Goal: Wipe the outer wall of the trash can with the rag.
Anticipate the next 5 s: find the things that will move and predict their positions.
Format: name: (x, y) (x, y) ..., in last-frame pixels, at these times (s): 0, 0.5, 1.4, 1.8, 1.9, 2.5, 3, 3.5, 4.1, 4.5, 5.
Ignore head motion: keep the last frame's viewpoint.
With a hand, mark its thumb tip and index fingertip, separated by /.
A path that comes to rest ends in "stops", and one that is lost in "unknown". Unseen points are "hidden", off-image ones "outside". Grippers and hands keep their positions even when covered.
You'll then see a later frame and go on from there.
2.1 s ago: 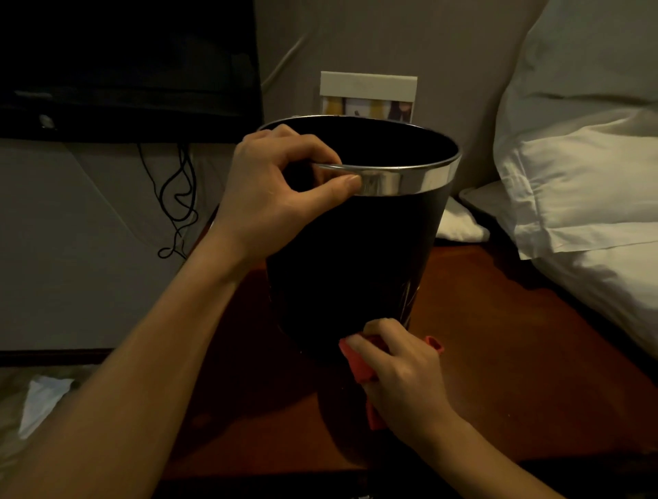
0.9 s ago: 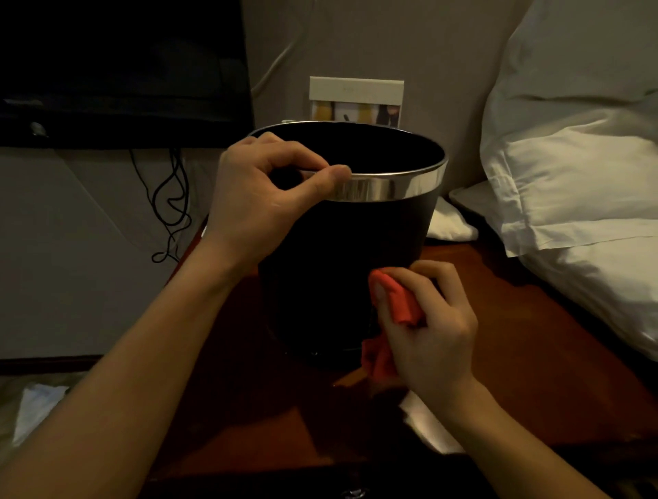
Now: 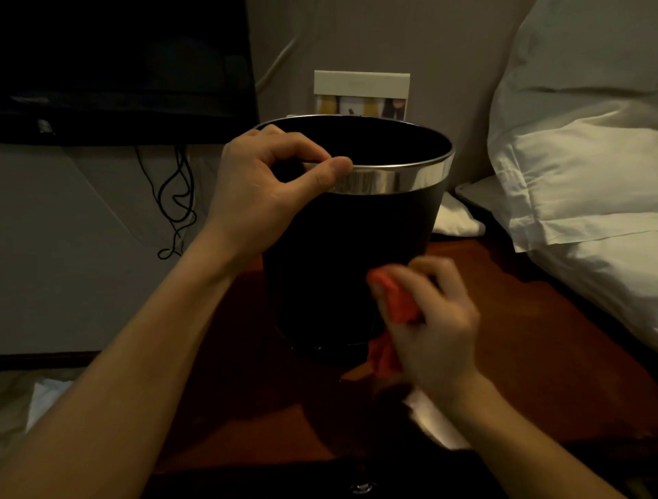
red rag: (391, 316) (394, 312) (359, 335) (374, 265) (356, 310) (423, 302) (415, 291) (365, 361) (354, 339) (354, 326) (389, 320)
left hand: (345, 158)/(337, 161) (341, 157)/(336, 161) (334, 155)/(326, 164) (333, 157)/(325, 163) (333, 155)/(325, 164) (367, 188)/(356, 168) (362, 171)/(350, 163) (352, 171)/(344, 160) (352, 170)/(339, 160) (353, 168)/(339, 160) (355, 163)/(340, 160)
right hand: (384, 276)/(392, 261) (382, 275)/(393, 262) (350, 300)/(355, 287) (362, 237)/(372, 220) (346, 274)/(353, 260) (425, 271)/(430, 252) (410, 252)/(422, 238) (349, 339)/(350, 327) (344, 312)/(348, 304) (347, 297)/(353, 285) (378, 294)/(386, 278)

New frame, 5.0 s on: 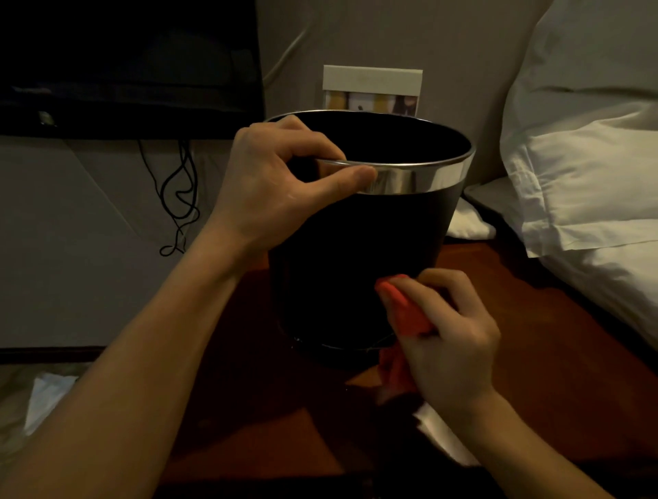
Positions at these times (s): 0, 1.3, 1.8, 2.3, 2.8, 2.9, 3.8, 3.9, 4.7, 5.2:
red rag: (401, 328) (400, 369) (402, 333) (411, 306) (398, 346) (396, 366) (425, 290) (406, 330) (432, 272) (447, 264)
left hand: (373, 162)/(357, 158) (345, 140)/(334, 160) (390, 169)/(376, 161) (382, 166)/(368, 166) (381, 165)/(367, 166) (378, 167)/(367, 165) (378, 163)/(365, 165) (378, 164)/(364, 165) (379, 164)/(364, 165) (379, 163)/(371, 162)
right hand: (390, 300)/(398, 284) (383, 335)/(387, 318) (386, 307)/(392, 294) (401, 274)/(411, 258) (382, 321)/(386, 306) (377, 336)/(380, 319) (412, 264)/(423, 248) (394, 297)/(404, 281) (430, 235)/(440, 218) (444, 232)/(454, 219)

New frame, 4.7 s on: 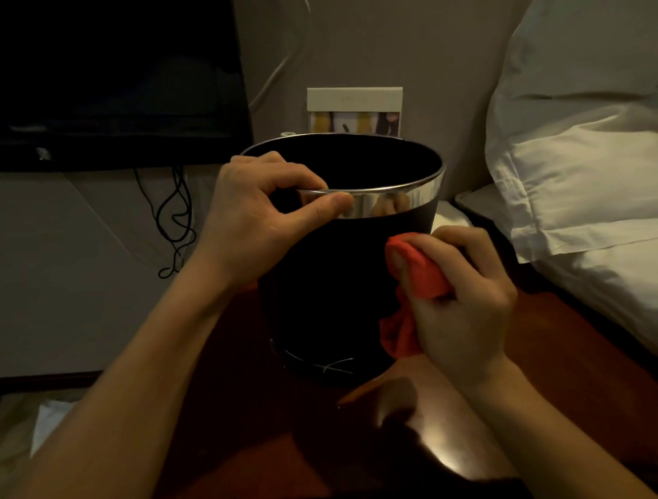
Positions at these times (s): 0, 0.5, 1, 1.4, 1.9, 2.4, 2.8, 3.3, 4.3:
red rag: (410, 289) (426, 280) (400, 349) (381, 389) (365, 392) (375, 379) (381, 374) (382, 350) (376, 381)
left hand: (345, 191)/(334, 192) (345, 190)/(337, 189) (346, 191)/(338, 190) (347, 189)/(339, 189) (344, 192)/(332, 194) (336, 182)/(326, 189) (328, 172)/(324, 190) (369, 189)/(366, 194) (350, 188)/(347, 197)
right hand: (405, 253)/(415, 236) (421, 248)/(430, 235) (386, 316)/(390, 301) (366, 356)/(366, 343) (352, 362)/(350, 346) (357, 343)/(361, 330) (364, 340)/(368, 325) (367, 310)/(371, 296) (364, 338)/(369, 324)

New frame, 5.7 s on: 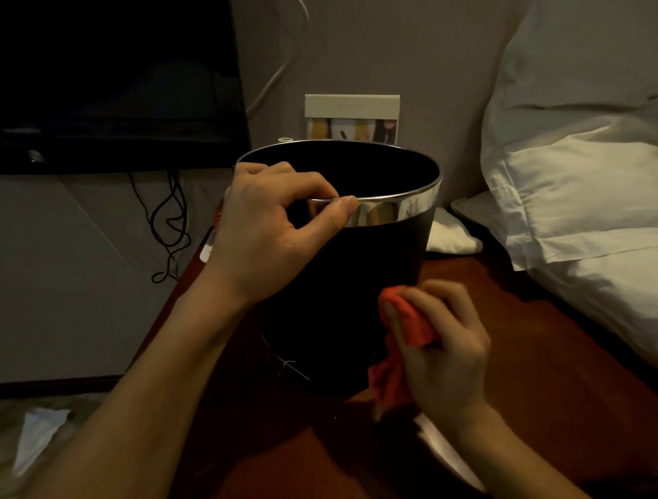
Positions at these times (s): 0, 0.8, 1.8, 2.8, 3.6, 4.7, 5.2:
red rag: (399, 341) (399, 372) (405, 365) (404, 396) (401, 352) (373, 407) (398, 398)
left hand: (349, 194)/(346, 207) (349, 196)/(344, 209) (348, 194)/(342, 210) (354, 191)/(344, 210) (332, 184)/(311, 209) (326, 190)/(307, 212) (327, 189)/(308, 211)
right hand: (389, 315)/(394, 299) (385, 344)/(386, 326) (385, 343)/(386, 331) (387, 364)/(389, 346) (384, 326)/(389, 309) (352, 372)/(353, 366) (381, 361)/(380, 346)

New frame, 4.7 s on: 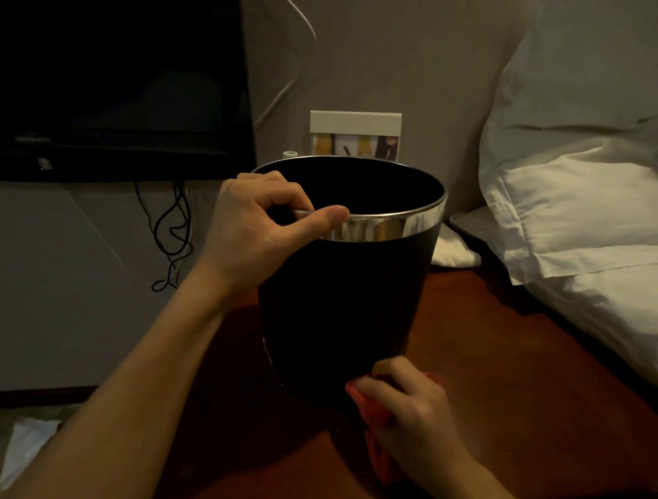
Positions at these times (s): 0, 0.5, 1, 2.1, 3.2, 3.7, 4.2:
red rag: (376, 419) (401, 410) (412, 407) (396, 417) (394, 405) (390, 414) (371, 427)
left hand: (338, 206)/(317, 226) (338, 205)/(319, 225) (339, 205)/(320, 224) (404, 228)/(379, 226) (355, 216)/(330, 225) stops
right hand: (356, 384)/(357, 377) (384, 373)/(383, 358) (391, 370)/(390, 357) (373, 393)/(372, 377) (381, 369)/(382, 354) (376, 376)/(377, 363) (360, 408)/(348, 396)

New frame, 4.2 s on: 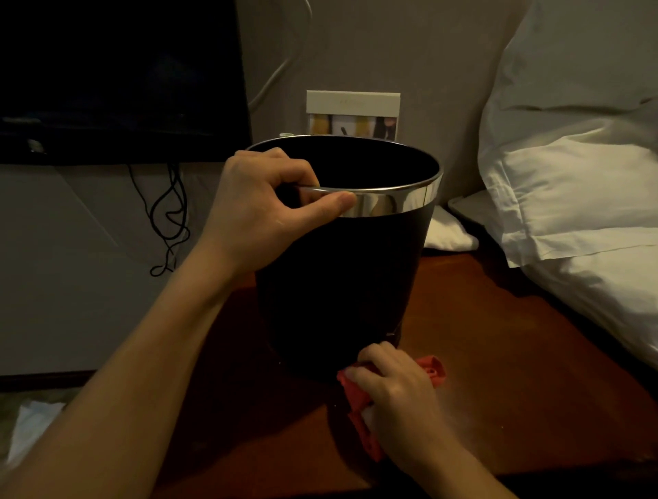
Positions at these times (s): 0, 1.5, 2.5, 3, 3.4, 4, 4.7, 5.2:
red rag: (367, 403) (394, 367) (409, 401) (390, 392) (405, 409) (390, 383) (382, 365) (362, 370)
left hand: (350, 189)/(323, 201) (303, 164)/(297, 188) (333, 171)/(322, 191) (330, 172)/(323, 191) (330, 173)/(323, 189) (332, 171)/(323, 192) (365, 178)/(343, 201) (356, 175)/(335, 201)
right hand: (357, 386)/(345, 374) (384, 338)/(383, 325) (388, 360)/(405, 319) (359, 391)/(394, 335) (395, 349)/(408, 313) (361, 380)/(401, 340) (363, 364)/(378, 335) (350, 363)/(354, 343)

